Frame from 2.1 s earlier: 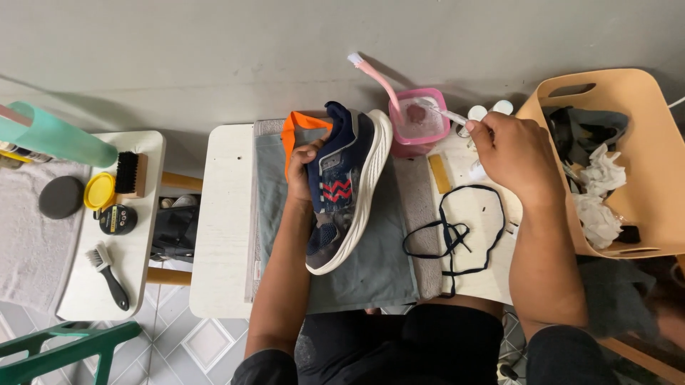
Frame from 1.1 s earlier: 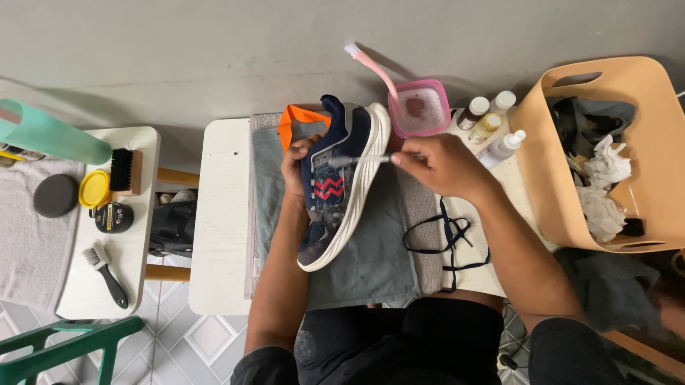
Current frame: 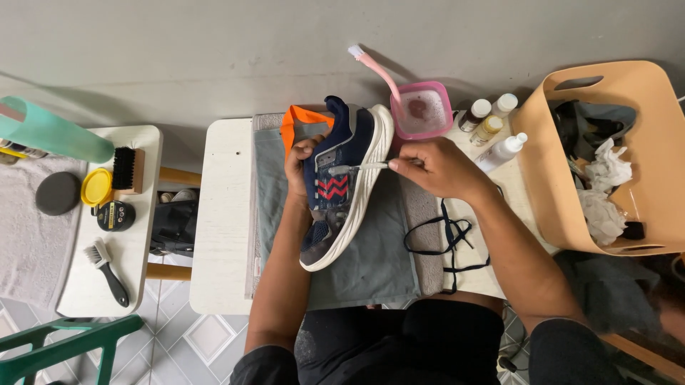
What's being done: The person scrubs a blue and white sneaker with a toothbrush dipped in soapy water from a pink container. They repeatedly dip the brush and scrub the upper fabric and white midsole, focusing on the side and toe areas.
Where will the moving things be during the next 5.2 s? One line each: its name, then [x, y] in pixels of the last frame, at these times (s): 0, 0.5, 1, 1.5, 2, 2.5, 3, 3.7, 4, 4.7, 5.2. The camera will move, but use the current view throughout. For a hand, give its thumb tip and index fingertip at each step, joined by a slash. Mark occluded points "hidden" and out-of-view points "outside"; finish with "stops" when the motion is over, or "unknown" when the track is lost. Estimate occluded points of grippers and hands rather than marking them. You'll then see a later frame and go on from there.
clear white toothbrush: [369, 166] [370, 167] [370, 162] [373, 149] [377, 163] [380, 160] [385, 148] [384, 157] [382, 171] [373, 200] [364, 214]
right hand: [397, 162]/[409, 175] [397, 169]/[409, 180] [399, 159]/[411, 173] [400, 150]/[412, 164] [404, 161]/[414, 173] [406, 157]/[416, 167] [410, 147]/[424, 162] [411, 154]/[426, 165] [407, 168]/[422, 178] [394, 191]/[406, 200] [383, 201]/[391, 213]

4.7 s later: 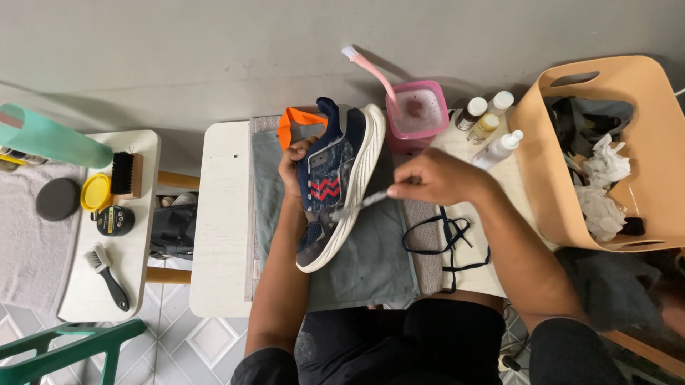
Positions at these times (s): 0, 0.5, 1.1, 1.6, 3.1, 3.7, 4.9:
blue and white sneaker: [337, 183] [337, 184] [339, 183] [338, 184] [347, 190] [345, 195] [346, 201]
clear white toothbrush: [370, 200] [362, 214] [373, 198] [357, 201] [422, 125] [429, 122] [439, 129]
left hand: [301, 154]/[297, 160] [299, 154]/[295, 160] [301, 153]/[298, 161] [303, 155]/[298, 160] [313, 160]/[304, 166] [320, 167]/[323, 173] [330, 158]/[335, 159]
right hand: [392, 190]/[404, 199] [380, 201]/[388, 212] [395, 186]/[406, 189] [379, 188]/[397, 195] [448, 132]/[462, 145] [451, 136]/[451, 147] [459, 150]/[461, 159]

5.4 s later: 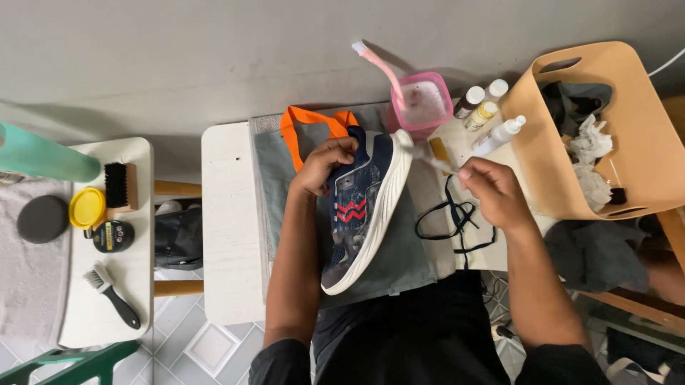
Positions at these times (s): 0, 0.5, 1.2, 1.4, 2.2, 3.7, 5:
blue and white sneaker: [362, 205] [352, 214] [350, 216] [348, 216] [350, 217] [354, 224] [351, 219]
clear white toothbrush: [439, 164] [394, 211] [402, 216] [415, 198] [400, 204] [391, 199] [445, 123]
left hand: [348, 163]/[359, 160] [355, 162]/[358, 167] [341, 135]/[376, 163] [338, 136]/[371, 163] [336, 138]/[372, 164] [334, 133]/[386, 169] [320, 131]/[376, 165]
right hand: [463, 171]/[462, 188] [420, 212]/[436, 229] [425, 223]/[445, 238] [438, 208]/[453, 227] [419, 213]/[435, 234] [408, 201]/[428, 223] [468, 139]/[463, 159]

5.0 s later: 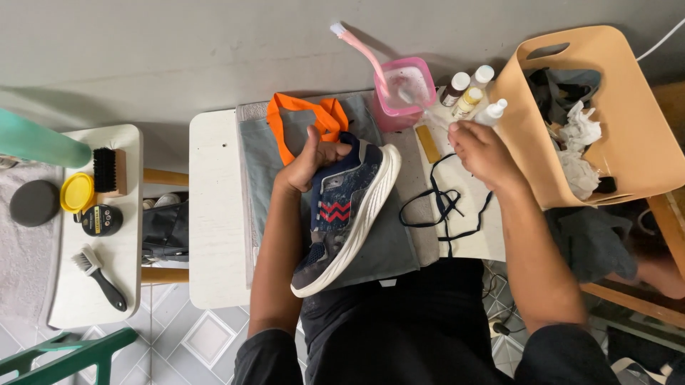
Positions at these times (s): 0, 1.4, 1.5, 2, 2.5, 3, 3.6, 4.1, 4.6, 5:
clear white toothbrush: [431, 111] [402, 182] [409, 170] [400, 184] [392, 196] [388, 190] [384, 216] [381, 227] [377, 229] [393, 192]
left hand: [309, 126]/[367, 157] [301, 132]/[371, 156] [300, 134]/[373, 158] [294, 143]/[377, 151] [297, 142]/[373, 150] [306, 134]/[374, 152] [308, 132]/[369, 156] [295, 130]/[366, 146] [294, 133]/[366, 143] [301, 134]/[367, 144]
right hand: [454, 126]/[451, 146] [429, 181]/[442, 200] [433, 175]/[448, 192] [428, 187]/[443, 207] [417, 201]/[432, 220] [414, 194]/[431, 214] [411, 216]/[426, 233] [408, 226]/[424, 246] [405, 228]/[427, 243] [420, 195]/[439, 217]

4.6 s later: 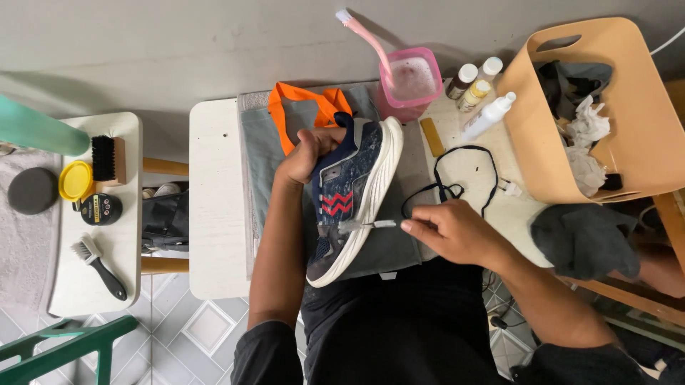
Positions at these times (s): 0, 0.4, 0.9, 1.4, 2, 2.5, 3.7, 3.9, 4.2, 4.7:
blue and white sneaker: [351, 197] [351, 198] [351, 198] [353, 198] [349, 193] [352, 193] [348, 181] [343, 171] stops
clear white toothbrush: [379, 224] [396, 186] [404, 173] [406, 174] [389, 220] [380, 226] [388, 212] [388, 204] [389, 206] [390, 211]
left hand: [296, 123]/[369, 136] [303, 125]/[370, 136] [303, 125]/[369, 137] [306, 126]/[371, 138] [301, 123]/[362, 131] [303, 124]/[363, 130] [285, 123]/[354, 118] [272, 125]/[343, 110] [272, 127]/[340, 103] [275, 131]/[342, 102]
right hand: [407, 223]/[429, 238] [424, 189]/[442, 212] [432, 180]/[448, 200] [435, 179]/[450, 200] [416, 223]/[436, 246] [406, 225]/[426, 247] [415, 213]/[436, 236] [417, 206]/[438, 225] [418, 204]/[444, 222] [419, 203]/[444, 217]

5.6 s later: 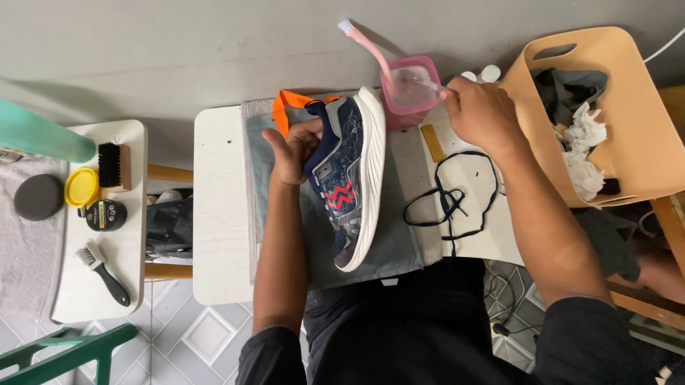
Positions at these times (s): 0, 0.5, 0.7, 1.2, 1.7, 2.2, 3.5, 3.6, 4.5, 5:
blue and white sneaker: [347, 180] [350, 183] [351, 186] [357, 202] [363, 200] [365, 206] [362, 207] [362, 207] [365, 203] [363, 201]
clear white toothbrush: [427, 84] [425, 98] [429, 90] [391, 198] [379, 207] [375, 210] hidden hidden hidden hidden
white spray bottle: [491, 119] [491, 119] [491, 119] [491, 119] [491, 119] [491, 119] [491, 119] [491, 119] [410, 179] [412, 170]
left hand: [260, 132]/[342, 123] [333, 136]/[341, 125] [337, 137]/[342, 123] [348, 153]/[363, 134] [351, 146]/[369, 135] [348, 130]/[353, 156] [329, 128]/[366, 139] [327, 127]/[364, 139] [335, 115]/[382, 130] [333, 113]/[378, 130]
right hand: [448, 93]/[448, 101] [443, 106]/[447, 119] [451, 105]/[446, 121] [421, 199]/[437, 213] [403, 204]/[427, 220] [399, 206]/[424, 220] [500, 130]/[557, 105] [469, 138]/[539, 111] [410, 187]/[381, 152] [412, 182]/[384, 141]

